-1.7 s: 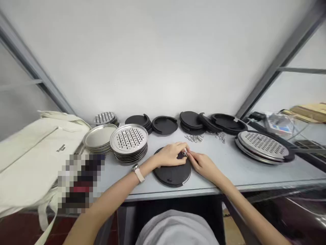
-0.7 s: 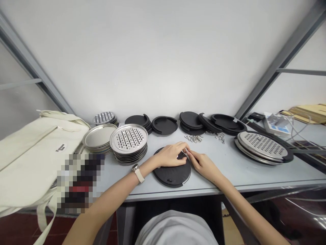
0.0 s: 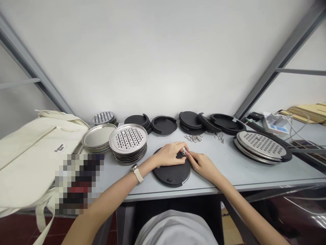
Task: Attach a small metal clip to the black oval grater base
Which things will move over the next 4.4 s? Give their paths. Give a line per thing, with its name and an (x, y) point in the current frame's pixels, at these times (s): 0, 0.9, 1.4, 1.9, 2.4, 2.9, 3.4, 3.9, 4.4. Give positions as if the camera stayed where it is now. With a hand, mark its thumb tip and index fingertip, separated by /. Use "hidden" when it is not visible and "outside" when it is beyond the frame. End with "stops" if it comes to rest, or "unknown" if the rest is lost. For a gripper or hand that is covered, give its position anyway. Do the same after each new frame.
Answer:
left hand: (185, 158)/(188, 152) (185, 158)/(189, 151) (184, 157)/(190, 151) (185, 157)/(189, 152) (185, 157)/(187, 152) (186, 160)/(182, 154) (186, 160)/(182, 156) stops
right hand: (187, 154)/(185, 160) (187, 155)/(186, 161) (191, 152)/(193, 160) (190, 152)/(192, 161) (187, 156)/(188, 165) stops

